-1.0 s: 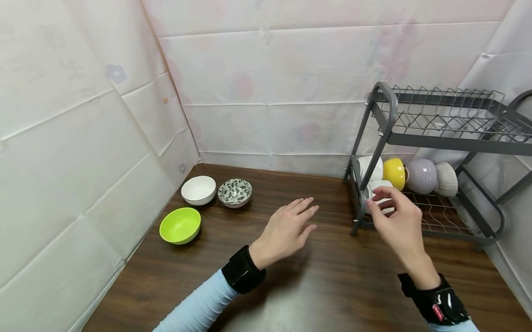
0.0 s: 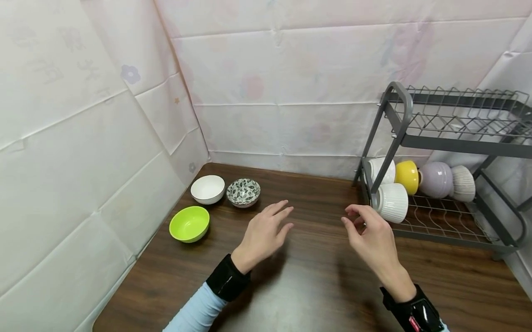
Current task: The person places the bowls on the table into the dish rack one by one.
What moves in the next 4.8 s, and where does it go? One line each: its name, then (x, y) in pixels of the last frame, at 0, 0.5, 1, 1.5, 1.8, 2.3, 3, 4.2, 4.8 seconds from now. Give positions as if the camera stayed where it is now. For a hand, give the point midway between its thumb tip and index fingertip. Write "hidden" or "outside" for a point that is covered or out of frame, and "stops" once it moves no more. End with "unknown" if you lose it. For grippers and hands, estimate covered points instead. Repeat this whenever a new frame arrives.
pink bowl with floral patterned interior: (244, 193) (244, 193) (244, 191) (244, 191) (244, 192) (248, 193) (270, 192) (316, 203) (329, 208)
left hand: (286, 217) (260, 203) (247, 202) (244, 204) (243, 205) (242, 204) (263, 204) (303, 218) (317, 225)
right hand: (340, 217) (336, 219) (336, 220) (337, 219) (337, 220) (338, 220) (339, 220) (333, 221) (334, 229)

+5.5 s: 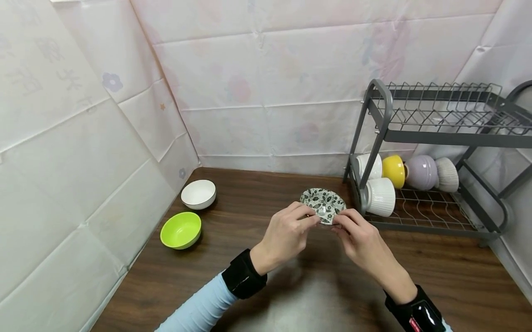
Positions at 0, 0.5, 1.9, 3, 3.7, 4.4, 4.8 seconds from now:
pink bowl with floral patterned interior: (322, 206) (332, 202) (432, 179) (411, 198) (405, 198) stops
left hand: (309, 221) (318, 216) (329, 215) (317, 216) (317, 218) (315, 220) (311, 221)
right hand: (325, 228) (334, 222) (441, 194) (417, 198) (409, 198) stops

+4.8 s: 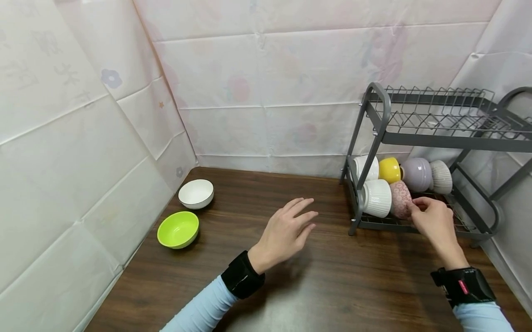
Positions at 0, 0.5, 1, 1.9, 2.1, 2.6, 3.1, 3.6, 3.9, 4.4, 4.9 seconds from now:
left hand: (309, 221) (311, 222) (308, 223) (290, 220) (288, 221) (261, 218) (184, 239) (175, 246) (176, 246) (173, 241) (179, 239)
right hand: (405, 202) (407, 202) (408, 203) (328, 214) (326, 216) (326, 217) (325, 217) (328, 218) (330, 218) stops

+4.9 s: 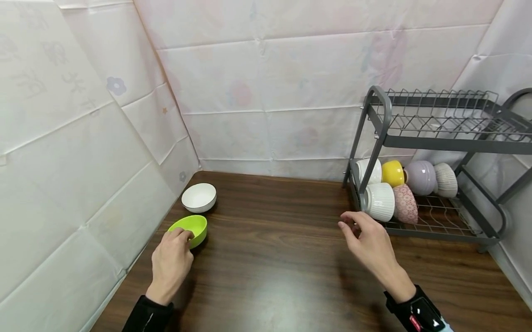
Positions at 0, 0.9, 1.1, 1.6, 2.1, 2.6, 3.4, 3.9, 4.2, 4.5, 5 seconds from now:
lime green bowl: (189, 231) (237, 211) (251, 210) (292, 215) (304, 214) (312, 215) (345, 203) (395, 192) (429, 183) (444, 188) (437, 202)
left hand: (181, 243) (227, 224) (241, 224) (281, 230) (295, 230) (297, 228) (305, 220) (306, 223) (304, 223) stops
right hand: (336, 222) (335, 222) (329, 224) (316, 230) (315, 229) (316, 232) (355, 218) (408, 211) (438, 201) (449, 198) (446, 200)

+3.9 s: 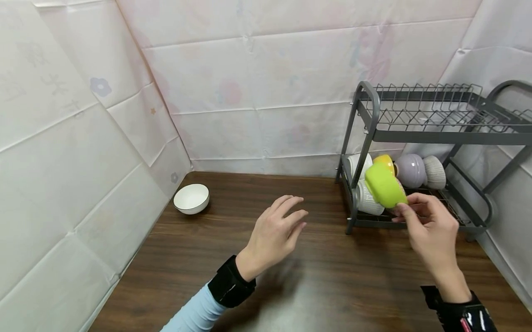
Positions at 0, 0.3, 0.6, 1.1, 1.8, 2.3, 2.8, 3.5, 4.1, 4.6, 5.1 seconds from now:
lime green bowl: (385, 186) (417, 176) (431, 181) (426, 194) stops
left hand: (299, 220) (297, 220) (296, 220) (294, 221) (294, 221) (294, 222) (294, 223) (290, 224) (290, 225) (285, 221) (215, 198)
right hand: (397, 204) (426, 194) (438, 190) (435, 193) (432, 195) (432, 199) (437, 200) (392, 188) (334, 211) (327, 215) (327, 215)

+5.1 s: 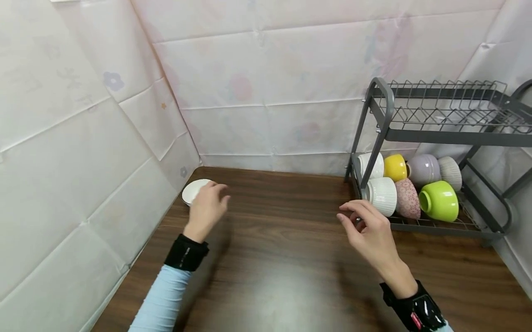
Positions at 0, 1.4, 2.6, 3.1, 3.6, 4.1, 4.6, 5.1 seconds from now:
white bowl with thin dark rim: (196, 192) (201, 192) (208, 189) (223, 187) (249, 187) (274, 194) (295, 201) (313, 206)
left hand: (222, 194) (193, 206) (197, 201) (213, 201) (238, 200) (260, 208) (279, 216) (294, 221)
right hand: (334, 215) (329, 219) (336, 216) (335, 216) (335, 215) (330, 218) (321, 223) (323, 222)

